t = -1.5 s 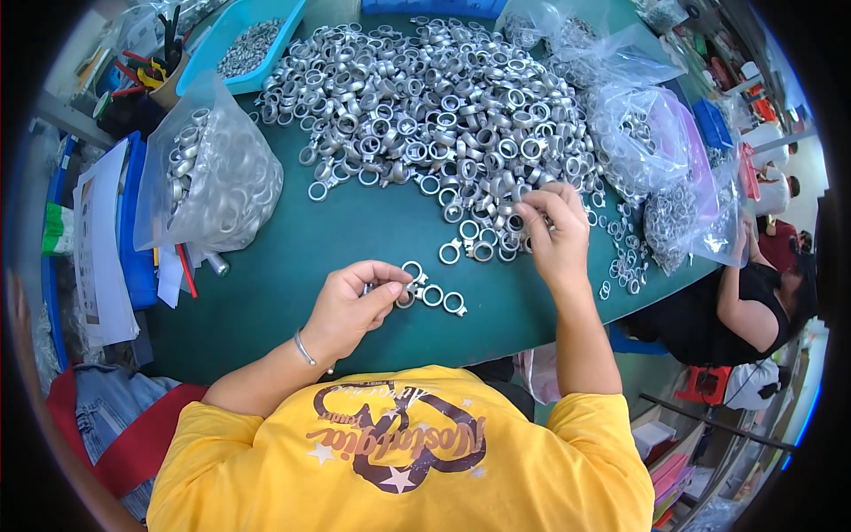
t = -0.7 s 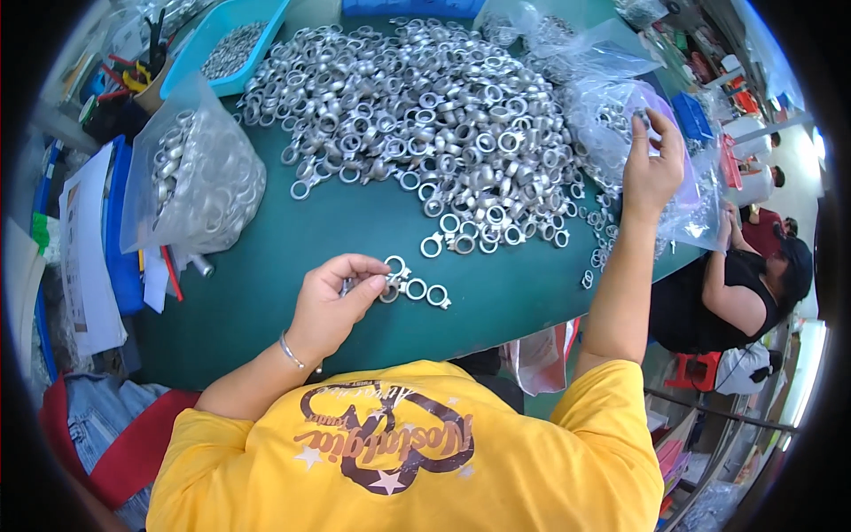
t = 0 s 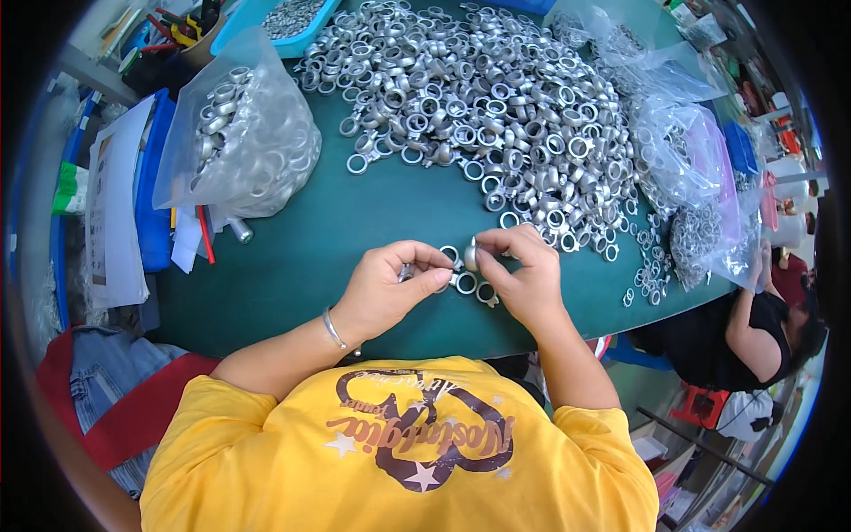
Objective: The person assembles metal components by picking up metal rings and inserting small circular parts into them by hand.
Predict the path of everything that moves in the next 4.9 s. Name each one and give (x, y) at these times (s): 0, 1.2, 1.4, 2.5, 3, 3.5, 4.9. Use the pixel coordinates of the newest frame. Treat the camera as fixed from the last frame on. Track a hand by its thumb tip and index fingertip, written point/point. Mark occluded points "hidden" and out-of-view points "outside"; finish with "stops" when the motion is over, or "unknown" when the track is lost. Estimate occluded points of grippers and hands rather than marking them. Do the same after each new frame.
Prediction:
silver metal ring: (471, 255) (451, 275) (455, 277) (478, 239) (416, 252) (389, 246) hidden
left hand: (446, 274)/(449, 264) (441, 286)/(444, 285) (445, 285)/(448, 284) (430, 238)/(439, 231) (418, 250)/(420, 237) (392, 250)/(394, 232) (423, 264)/(440, 260)
right hand: (483, 254)/(485, 243) (449, 296)/(447, 261) (453, 294)/(452, 261) (481, 239)/(478, 224) (475, 245)/(472, 235) (424, 259)/(430, 244) (442, 296)/(442, 284)

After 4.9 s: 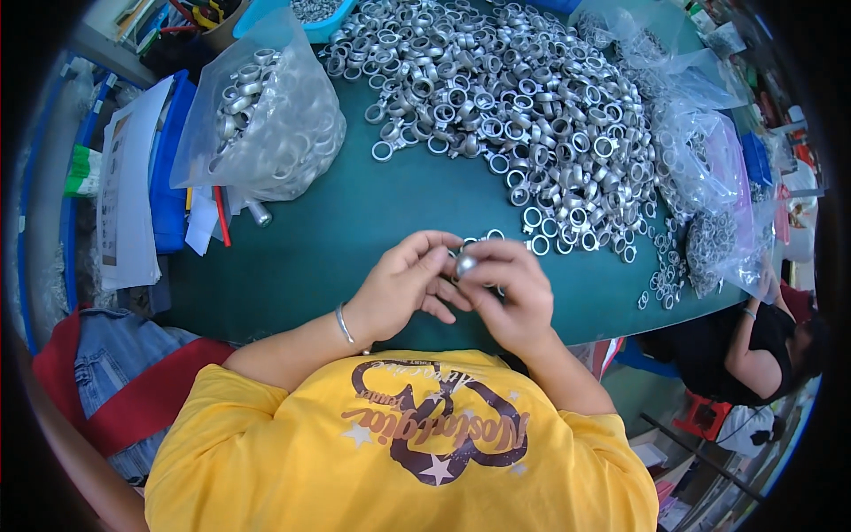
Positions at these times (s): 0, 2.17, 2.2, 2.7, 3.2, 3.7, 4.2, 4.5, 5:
handful of silver metal rings: hidden (431, 267) (433, 267) (431, 265) (419, 253) hidden hidden hidden hidden
silver metal ring: (465, 266) (493, 252) (495, 252) (490, 254) (730, 159) hidden hidden hidden hidden
left hand: (447, 255)/(464, 252) (464, 268)/(464, 268) (464, 268)/(465, 269) (466, 267)/(464, 262) (439, 259)/(445, 244) (240, 81)/(246, 57) (408, 229)/(405, 212) (456, 267)/(453, 255) (457, 280)/(458, 268)
right hand: (465, 288)/(466, 275) (513, 252)/(495, 234) (513, 252)/(495, 235) (514, 247)/(493, 240) (729, 166)/(732, 162) (526, 231)/(528, 224) (476, 241)/(480, 234) (478, 248)/(479, 229) (466, 281)/(486, 242)

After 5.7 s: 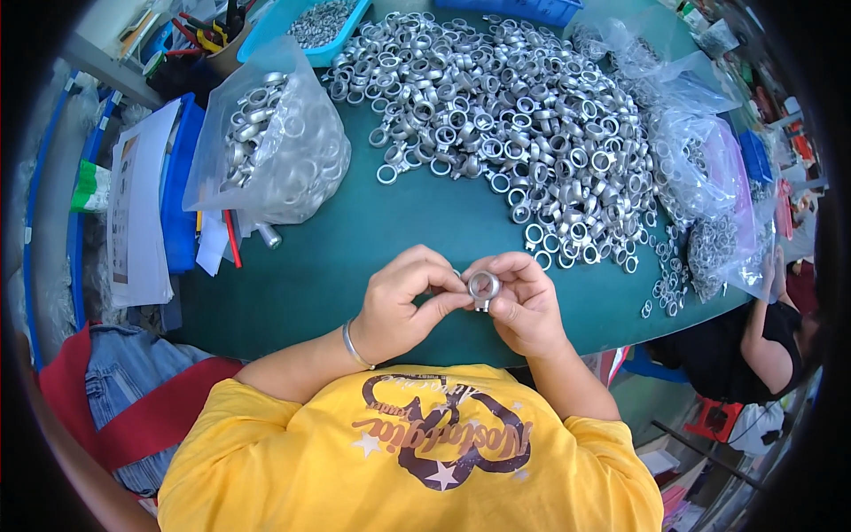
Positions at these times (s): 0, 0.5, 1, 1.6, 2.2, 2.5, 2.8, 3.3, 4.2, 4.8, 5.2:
silver metal ring: (483, 286) (468, 282) (446, 294) (423, 292) (426, 301) (429, 293) (418, 281) hidden hidden hidden hidden
silver metal ring: hidden hidden hidden (467, 290) (475, 291) (469, 294) (472, 286) (401, 279) (413, 292) (406, 281) hidden
left hand: (466, 298)/(461, 289) (458, 285)/(462, 282) (445, 289)/(462, 269) (454, 303)/(453, 290) (460, 305)/(460, 297) (465, 303)/(460, 289) (448, 281)/(454, 276) (411, 253)/(422, 255) (449, 298)/(449, 287) (440, 277)/(439, 268) (434, 263)/(440, 271)
right hand: (494, 303)/(488, 266) (471, 301)/(476, 271) (473, 296)/(475, 285) (474, 291)/(469, 275) (469, 306)/(472, 276) (465, 305)/(470, 278) (475, 303)/(495, 279) (468, 270)/(474, 258) (461, 297)/(461, 265) (462, 295)/(479, 270) (469, 291)/(477, 271)

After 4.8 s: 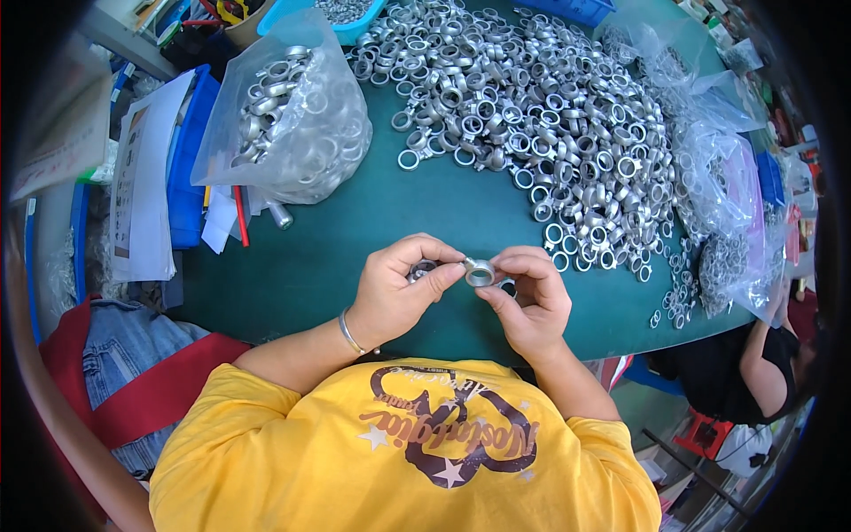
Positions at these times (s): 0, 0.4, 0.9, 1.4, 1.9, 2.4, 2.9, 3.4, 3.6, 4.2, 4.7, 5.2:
silver metal ring: (479, 273) (479, 272) (480, 274) (465, 268) (361, 207) hidden hidden hidden hidden hidden hidden hidden
silver metal ring: hidden hidden hidden hidden (505, 282) (517, 265) (488, 270) (491, 286) (493, 281) (493, 278) (453, 280) (451, 290)
silver metal ring: hidden hidden hidden hidden hidden hidden hidden hidden hidden (530, 301) (511, 288) (498, 278)
left hand: (458, 270)/(458, 261) (454, 255)/(458, 264) (457, 259)/(455, 269) (457, 249)/(473, 257) (347, 139)/(375, 175) (299, 85)/(299, 65) (481, 283)/(484, 275) (483, 302)/(486, 292) (485, 298)/(486, 285) (477, 265)/(490, 267) (492, 285)/(491, 281) (490, 303)/(489, 289)
right hand: (479, 290)/(499, 266) (487, 287)/(497, 267) (493, 287)/(497, 262) (487, 298)/(489, 284) (511, 295)/(518, 287) (519, 280)/(520, 273) (498, 285)/(502, 277) (509, 273)/(484, 267) (508, 278)/(494, 269) (497, 293)/(517, 281) (522, 287)/(524, 278) (500, 296)/(503, 260)

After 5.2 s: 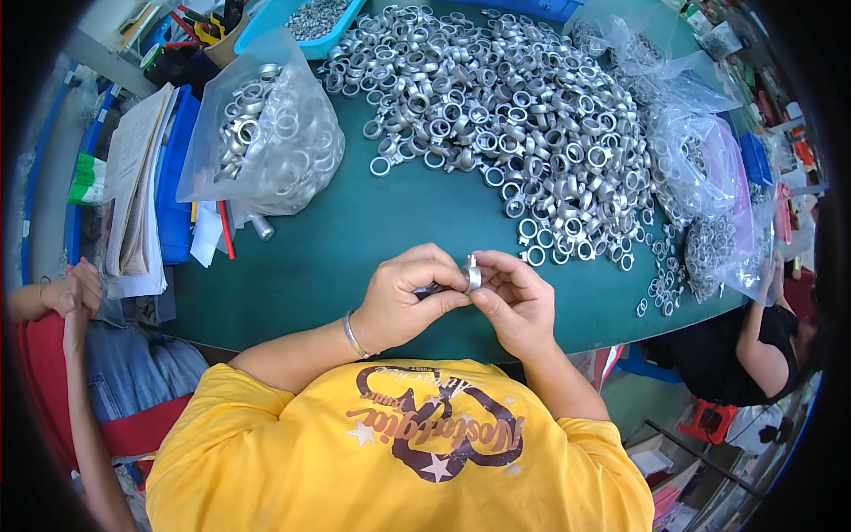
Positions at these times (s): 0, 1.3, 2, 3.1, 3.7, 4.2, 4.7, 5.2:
silver metal ring: (425, 290) (420, 281) (424, 308) hidden hidden hidden hidden hidden
silver metal ring: (472, 275) (475, 274) (440, 293) (437, 279) (432, 275) hidden hidden hidden
silver metal ring: hidden hidden hidden hidden hidden hidden (524, 235) (478, 262)
left hand: (466, 301)/(463, 287) (459, 285)/(458, 268) (451, 265)/(463, 274) (470, 291)/(469, 282) (464, 285)/(465, 271) (277, 91)/(274, 76) (268, 107)/(263, 97) (463, 267)/(465, 249)
right hand: (475, 294)/(476, 258) (483, 286)/(506, 260) (503, 284)/(506, 279) (480, 292)/(487, 285) (493, 288)/(496, 269) (555, 261)/(552, 256) (532, 249)/(529, 239) (478, 277)/(494, 255)

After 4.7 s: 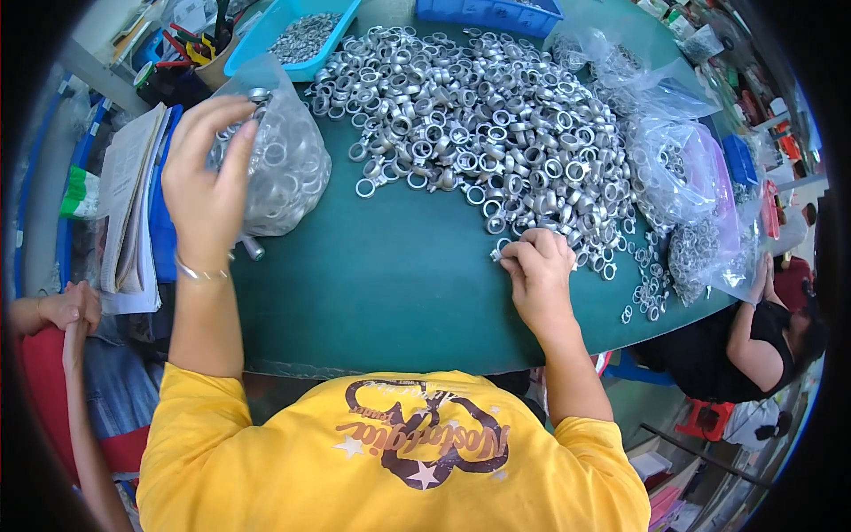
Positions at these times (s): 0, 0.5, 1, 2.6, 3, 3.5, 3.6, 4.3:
silver metal ring: (504, 249) (458, 278) (459, 276) (411, 275) (408, 276) (410, 280) (410, 281) hidden
silver metal ring: hidden hidden hidden (449, 269) (458, 273) (450, 282) (424, 285) hidden
left hand: (251, 134)/(246, 124) (444, 284)/(446, 266) (445, 286)/(446, 269) (439, 279)/(441, 273) (440, 285)/(436, 272) (429, 269)/(442, 271) (419, 253)/(439, 256) (220, 94)/(218, 85)
right hand: (512, 262)/(509, 252) (459, 293)/(473, 271) (458, 296)/(464, 287) (460, 267)/(454, 246) (460, 272)/(458, 256) (456, 289)/(447, 281) (448, 293)/(437, 282) (445, 228)/(442, 233)

